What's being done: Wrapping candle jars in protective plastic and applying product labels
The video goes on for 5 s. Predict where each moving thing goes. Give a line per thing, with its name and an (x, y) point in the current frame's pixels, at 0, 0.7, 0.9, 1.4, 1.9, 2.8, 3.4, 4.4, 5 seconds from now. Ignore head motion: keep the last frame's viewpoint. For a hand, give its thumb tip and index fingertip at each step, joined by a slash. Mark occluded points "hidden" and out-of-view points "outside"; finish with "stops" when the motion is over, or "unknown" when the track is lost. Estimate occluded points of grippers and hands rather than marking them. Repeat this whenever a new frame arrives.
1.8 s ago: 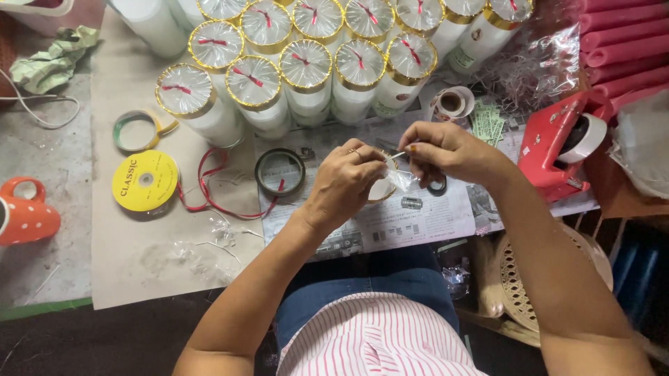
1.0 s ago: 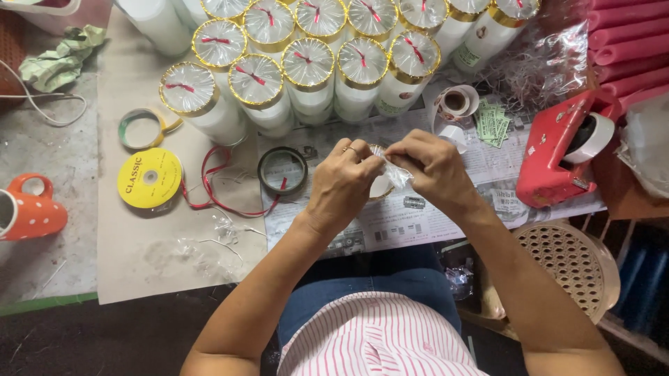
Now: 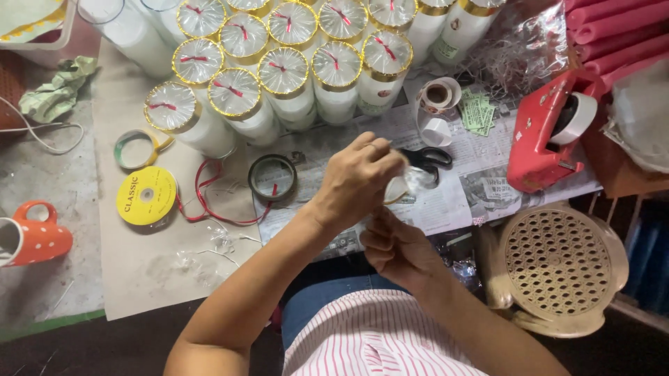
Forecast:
white candle jar with gold rim and clear plastic wrap: (393, 184) (384, 211) (380, 224) (357, 180) (356, 178) (364, 175) (620, 305) (361, 190) (364, 183)
short white string: hidden hidden hidden hidden (351, 147) hidden hidden (361, 157) hidden
left hand: (403, 159)/(396, 170) (506, 325)/(515, 328) (387, 217)/(388, 229) (359, 165)/(362, 176) (357, 166)/(365, 168) (361, 156)/(365, 162) (443, 245)/(468, 232) (354, 181)/(368, 184) (357, 171)/(362, 169)
right hand: (387, 213)/(386, 221) (428, 202)/(450, 209) (374, 187)/(366, 182) (368, 156)/(368, 160) (366, 140)/(364, 146) (393, 194)/(391, 197) (424, 205)/(408, 232) (365, 154)/(362, 166) (385, 182)/(383, 187)

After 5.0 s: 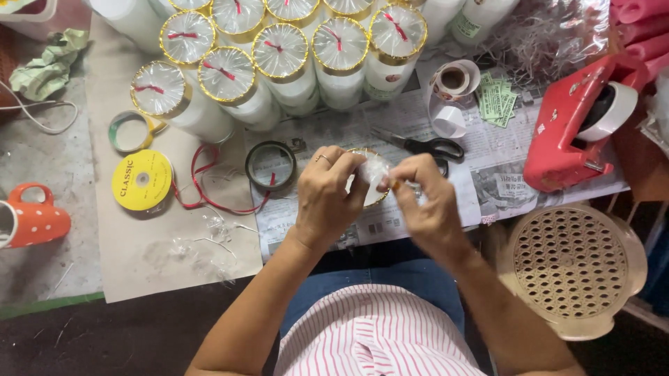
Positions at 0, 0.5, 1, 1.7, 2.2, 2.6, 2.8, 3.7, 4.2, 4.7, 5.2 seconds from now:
white candle jar with gold rim and clear plastic wrap: (366, 180) (365, 186) (360, 188) (364, 186) (370, 184) (366, 185) (365, 183) (360, 188) (352, 198) (358, 190) (363, 187)
short white string: hidden hidden (379, 196) (378, 199) hidden hidden hidden hidden hidden hidden (356, 172)
left hand: (360, 167)/(364, 165) (364, 163)/(357, 166) (359, 170)/(362, 160) (352, 164)/(358, 154) (358, 156)/(368, 155) (345, 159)/(350, 163) (344, 164)/(347, 171) (351, 167)/(359, 168) (353, 179)/(359, 173) (348, 182)/(354, 173) (351, 176)/(350, 177)
right hand: (389, 180)/(386, 185) (385, 195)/(380, 199) (388, 188)/(383, 193) (388, 189)/(382, 193) (381, 210)/(377, 214) (358, 217)/(352, 225) (354, 219)/(349, 226) (335, 160)/(333, 161) (326, 186)/(321, 188) (338, 163)/(335, 161) (356, 164)/(360, 163)

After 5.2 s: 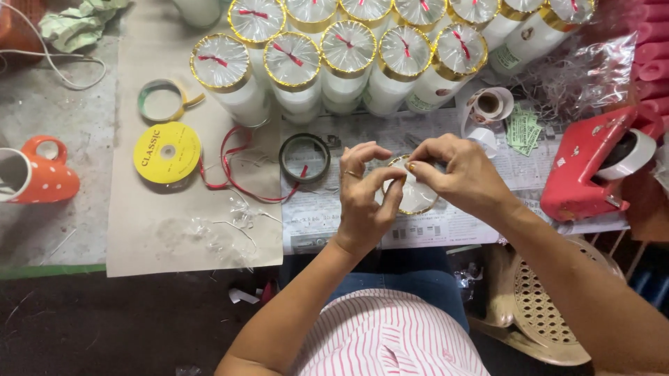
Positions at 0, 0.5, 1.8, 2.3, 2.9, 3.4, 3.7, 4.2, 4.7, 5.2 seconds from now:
black-handled scissors: (469, 172) (469, 172) (469, 172) (469, 172) (452, 177) (471, 208) (480, 225) (454, 255) (426, 208) (434, 204)
short white string: (408, 173) (409, 175) hidden hidden hidden hidden (413, 190) (410, 191) (408, 192) (399, 205)
left hand: (404, 177)/(403, 178) (394, 179)/(397, 178) (408, 198)/(403, 210) (397, 208)/(393, 183) (426, 210)/(383, 141) (385, 156)/(397, 146) (404, 191)/(410, 193) (404, 189)/(407, 191) (398, 195)/(409, 196) (392, 214)/(400, 210)
right hand: (409, 166)/(411, 166) (406, 163)/(407, 158) (417, 147)/(415, 155) (454, 131)/(447, 118) (462, 186)/(457, 173) (482, 236)/(474, 203) (488, 257)/(482, 228) (485, 294)/(432, 259) (444, 240)/(415, 221) (459, 234)/(421, 213)

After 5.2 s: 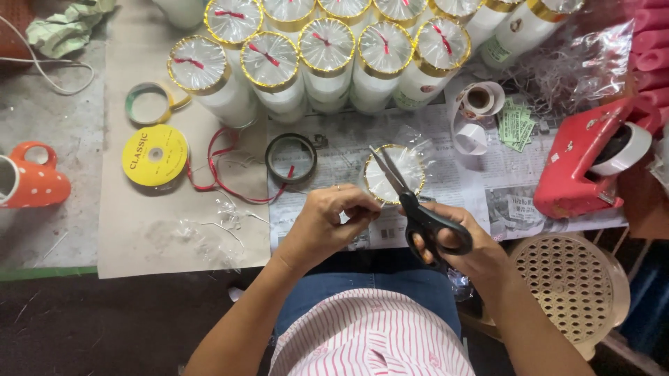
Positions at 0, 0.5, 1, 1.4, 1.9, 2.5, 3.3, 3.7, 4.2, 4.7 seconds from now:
black-handled scissors: (413, 207) (480, 212) (461, 188) stops
thin red ribbon: (216, 175) (216, 175) (214, 179) (260, 197) (336, 230) (402, 183) (381, 155) (386, 148) stops
left hand: (374, 216)/(381, 213) (306, 221)/(300, 193) (252, 205)/(251, 195) (270, 199)/(270, 199) (334, 238)/(335, 231) (386, 180)/(394, 162) (377, 142)/(376, 137) (368, 142)/(372, 140) (379, 167)/(381, 152) (391, 172)/(386, 173)
right hand: (441, 236)/(406, 214) (484, 239)/(485, 208) (472, 209)/(475, 182) (356, 265)/(343, 258) (360, 221)/(355, 221) (429, 182)/(432, 185) (391, 163)/(388, 158) (394, 164)/(389, 163) (394, 162)/(389, 161) (395, 167)/(394, 160)

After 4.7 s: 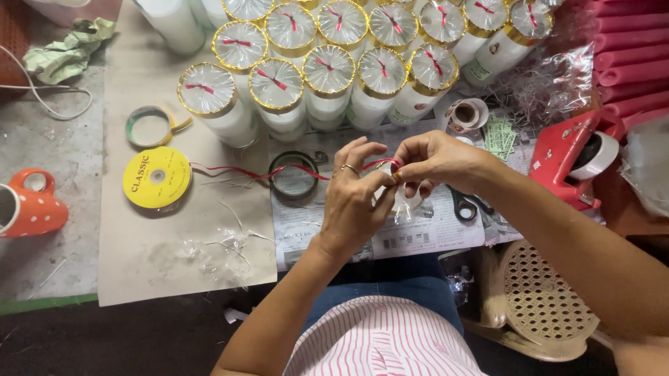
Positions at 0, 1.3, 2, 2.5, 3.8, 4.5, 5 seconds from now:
black-handled scissors: (463, 203) (463, 203) (463, 203) (463, 203) (408, 223) (401, 211) (495, 227)
thin red ribbon: (391, 164) (396, 159) (384, 141) (390, 161) (376, 170) (375, 175) (271, 182)
left hand: (394, 184)/(391, 186) (391, 175)/(390, 175) (396, 185)/(392, 194) (393, 191)/(387, 183) (370, 172)/(369, 180) (369, 179)/(369, 191) (401, 186)/(409, 145)
right hand: (396, 180)/(394, 173) (400, 171)/(400, 164) (397, 145)/(396, 142) (410, 142)/(407, 135) (426, 248)/(398, 235) (410, 226)/(392, 219) (509, 271)/(481, 218)

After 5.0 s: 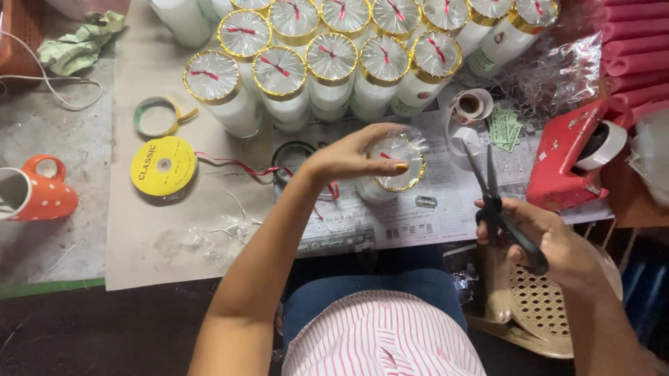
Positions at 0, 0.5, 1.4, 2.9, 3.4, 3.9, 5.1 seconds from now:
white candle jar with gold rim and clear plastic wrap: (393, 167) (393, 171) (395, 164) (395, 164) (402, 164) (487, 63) (481, 57)
black-handled scissors: (494, 209) (442, 172) (473, 183) (461, 182) stops
left hand: (401, 169)/(409, 130) (406, 142)/(405, 140) (365, 209)/(367, 208) (360, 221)/(338, 180) (385, 211)/(363, 166) (313, 231)/(272, 189) (176, 20)/(129, 8)
right hand: (509, 254)/(481, 203) (462, 213)/(449, 159) (483, 204)/(474, 182) (473, 121)/(493, 89) (381, 184)/(417, 120) (468, 73)/(519, 11) (469, 222)/(480, 203)

